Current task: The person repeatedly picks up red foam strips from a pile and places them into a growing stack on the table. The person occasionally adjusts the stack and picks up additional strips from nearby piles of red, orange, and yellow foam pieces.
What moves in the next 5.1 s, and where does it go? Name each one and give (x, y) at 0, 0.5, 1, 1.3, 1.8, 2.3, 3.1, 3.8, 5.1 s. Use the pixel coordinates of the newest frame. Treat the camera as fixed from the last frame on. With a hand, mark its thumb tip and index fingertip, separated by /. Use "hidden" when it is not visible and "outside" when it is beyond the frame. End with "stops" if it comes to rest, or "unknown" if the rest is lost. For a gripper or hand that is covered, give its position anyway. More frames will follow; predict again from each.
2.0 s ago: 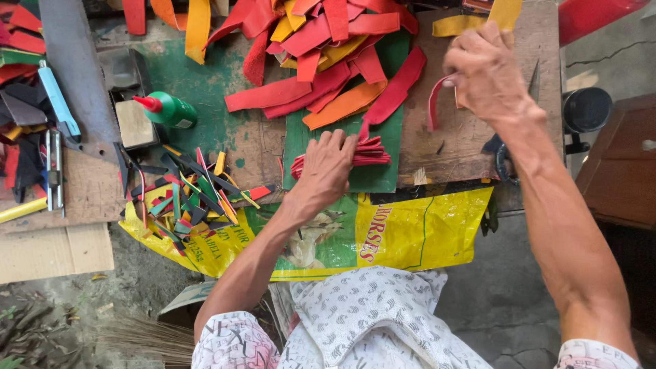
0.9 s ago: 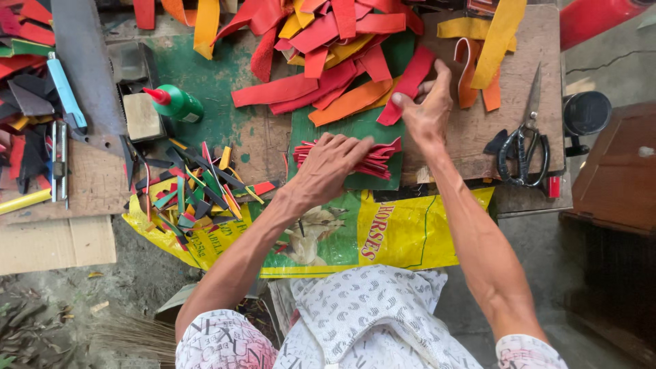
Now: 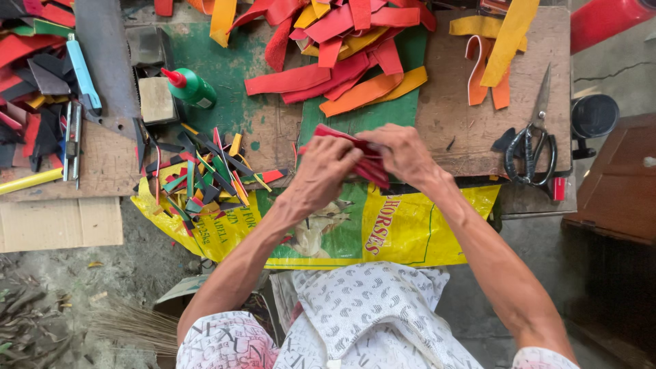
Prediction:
stack of red foam strips: (354, 162) (355, 155) (360, 156) (366, 157) (364, 155) (358, 157) (338, 142) (346, 154) (340, 150)
flat orange foam strip: (361, 94) (361, 94) (361, 94) (352, 102) (452, 76) (443, 72) stops
yellow foam strip: (404, 84) (404, 84) (404, 84) (404, 84) (404, 84) (408, 110) (460, 107) stops
red foam strip: hidden hidden hidden hidden hidden hidden (397, 56) (351, 127) hidden
left hand: (349, 171)/(359, 152) (342, 171)/(342, 125) (346, 163)/(353, 135) (347, 164)/(362, 141) (348, 162)/(360, 142) (339, 167)/(359, 141) (325, 154)/(336, 128) (329, 166)/(350, 138) (302, 169)/(306, 139)
right hand: (376, 143)/(359, 133) (372, 179)/(368, 139) (375, 178)/(370, 139) (372, 108)/(357, 83) (459, 84)/(473, 69) (444, 115)/(446, 103) (461, 35)/(453, 36) (364, 125)/(350, 113) (390, 67)/(379, 55)

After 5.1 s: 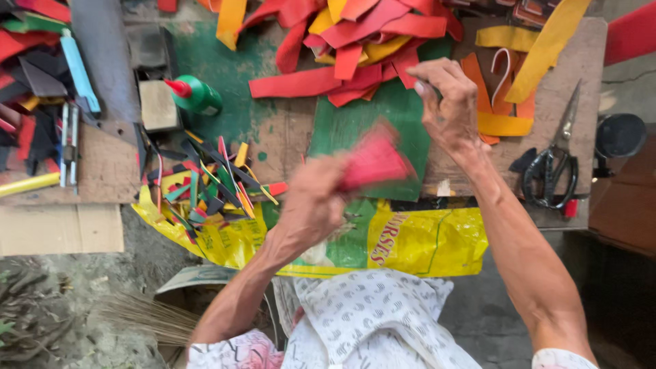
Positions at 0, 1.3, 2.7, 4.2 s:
stack of red foam strips: (364, 164) (322, 187) (348, 172) (360, 177)
long red foam strip: (293, 85) (293, 112) (327, 150) hidden
long crimson foam strip: (348, 84) (348, 84) (288, 56) hidden
left hand: (323, 180)/(330, 150) (293, 201)/(311, 172) (333, 186)/(350, 159) (335, 195)/(362, 158)
right hand: (423, 83)/(414, 70) (333, 120)/(334, 103) (319, 101)/(327, 97) (378, 36)/(351, 11)

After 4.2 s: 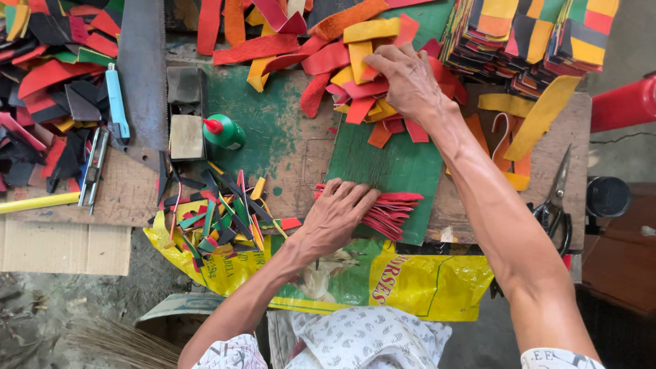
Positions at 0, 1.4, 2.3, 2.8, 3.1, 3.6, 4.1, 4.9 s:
red foam strip: hidden hidden (397, 159) (387, 172) (380, 192) hidden hidden hidden
red foam strip: (441, 107) (441, 107) (441, 107) (441, 107) (441, 107) (441, 107) (435, 136) (382, 188)
left hand: (348, 224)/(376, 191) (351, 223)/(382, 192) (354, 220)/(379, 192) (349, 215)/(378, 192) (354, 222)/(380, 192) (354, 219)/(382, 189) (353, 225)/(383, 189) (356, 213)/(374, 187)
right hand: (393, 82)/(371, 61) (426, 175)/(415, 157) (420, 179)/(422, 168) (412, 187)/(395, 177) (407, 195)/(388, 181) (432, 131)/(442, 108) (427, 119)/(438, 104) (400, 175)/(389, 165)

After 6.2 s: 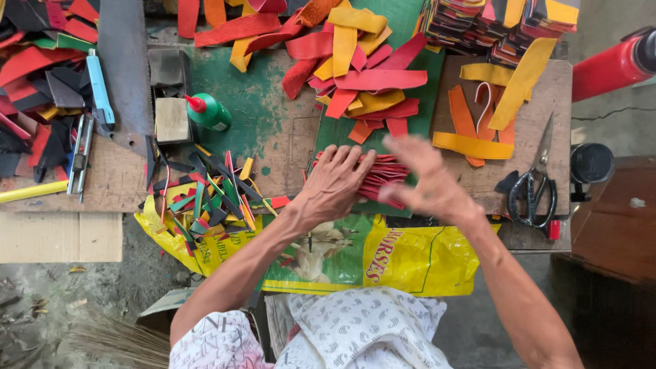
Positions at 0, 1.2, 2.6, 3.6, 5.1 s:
stack of red foam strips: (369, 176) (372, 185) (376, 190) (373, 190) (369, 186)
red foam strip: hidden hidden (398, 57) (401, 117) (370, 168)
left hand: (358, 199)/(368, 149) (354, 194)/(372, 158) (351, 202)/(375, 165) (348, 202)/(373, 165) (359, 211)/(361, 157)
right hand: (387, 182)/(396, 136) (390, 121)/(391, 114) (382, 81)/(393, 70) (412, 145)/(407, 129) (374, 213)/(387, 164)

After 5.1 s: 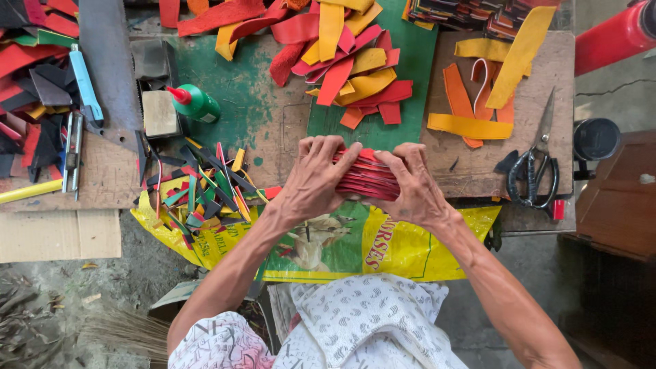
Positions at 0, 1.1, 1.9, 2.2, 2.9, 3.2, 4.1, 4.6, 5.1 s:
red foam strip: (387, 94) (415, 77) (374, 146) hidden hidden hidden hidden hidden hidden
yellow foam strip: outside outside outside outside outside outside (503, 95) stops
yellow foam strip: (330, 31) (330, 31) (330, 31) (330, 31) (310, 33) (328, 33) (442, 35) stops
yellow foam strip: (369, 86) (369, 86) (369, 86) (369, 86) (369, 86) (369, 86) (375, 91) (494, 128) (494, 128)
yellow foam strip: (368, 60) (368, 60) (368, 60) (368, 60) (368, 60) (368, 60) (368, 60) (368, 60) (363, 73)
left hand: (354, 200)/(355, 144) (368, 194)/(372, 151) (359, 196)/(366, 141) (355, 193)/(363, 145) (348, 196)/(361, 147) (348, 196)/(362, 148) (363, 197)/(368, 145) stops
right hand: (370, 202)/(382, 151) (413, 82)/(414, 64) (370, 70)/(368, 60) (350, 63)/(332, 28) (340, 26)/(304, 0) (336, 11)/(335, 9) (402, 97)/(410, 67) (424, 85)/(425, 65) (360, 81)/(375, 56)

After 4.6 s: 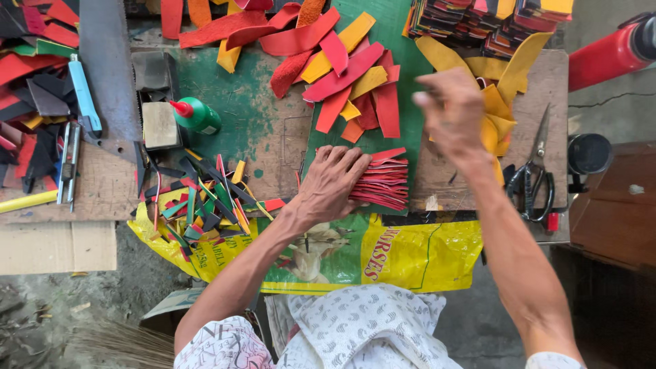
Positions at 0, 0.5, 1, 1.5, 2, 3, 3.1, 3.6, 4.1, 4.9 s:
yellow foam strip: (369, 81) (362, 87) (477, 96) stops
red foam strip: (387, 105) (387, 105) (387, 105) (387, 105) (378, 107) (368, 166) hidden hidden hidden hidden
folded red foam strip: hidden hidden (369, 87) (369, 87) (369, 87) (369, 87) (374, 85) (422, 66) (382, 118) (360, 146)
orange foam strip: (353, 131) (353, 131) (353, 131) (353, 131) (353, 131) (353, 131) (353, 131) (425, 121) (409, 143) (409, 143)
left hand: (362, 207)/(368, 157) (362, 208)/(366, 157) (362, 206)/(367, 156) (340, 194)/(358, 157) (343, 200)/(359, 159) (344, 208)/(369, 163) (344, 207)/(369, 160) (347, 205)/(365, 165) (348, 203)/(367, 160) (337, 198)/(353, 149)
right hand: (419, 98)/(420, 80) (358, 94)/(373, 71) (479, 79)/(496, 51) (399, 131)/(404, 113) (389, 111)/(385, 88) (370, 126)/(375, 122) (359, 115)/(372, 96) (436, 70)/(430, 54) (387, 111)/(386, 104) (391, 151)/(357, 142)

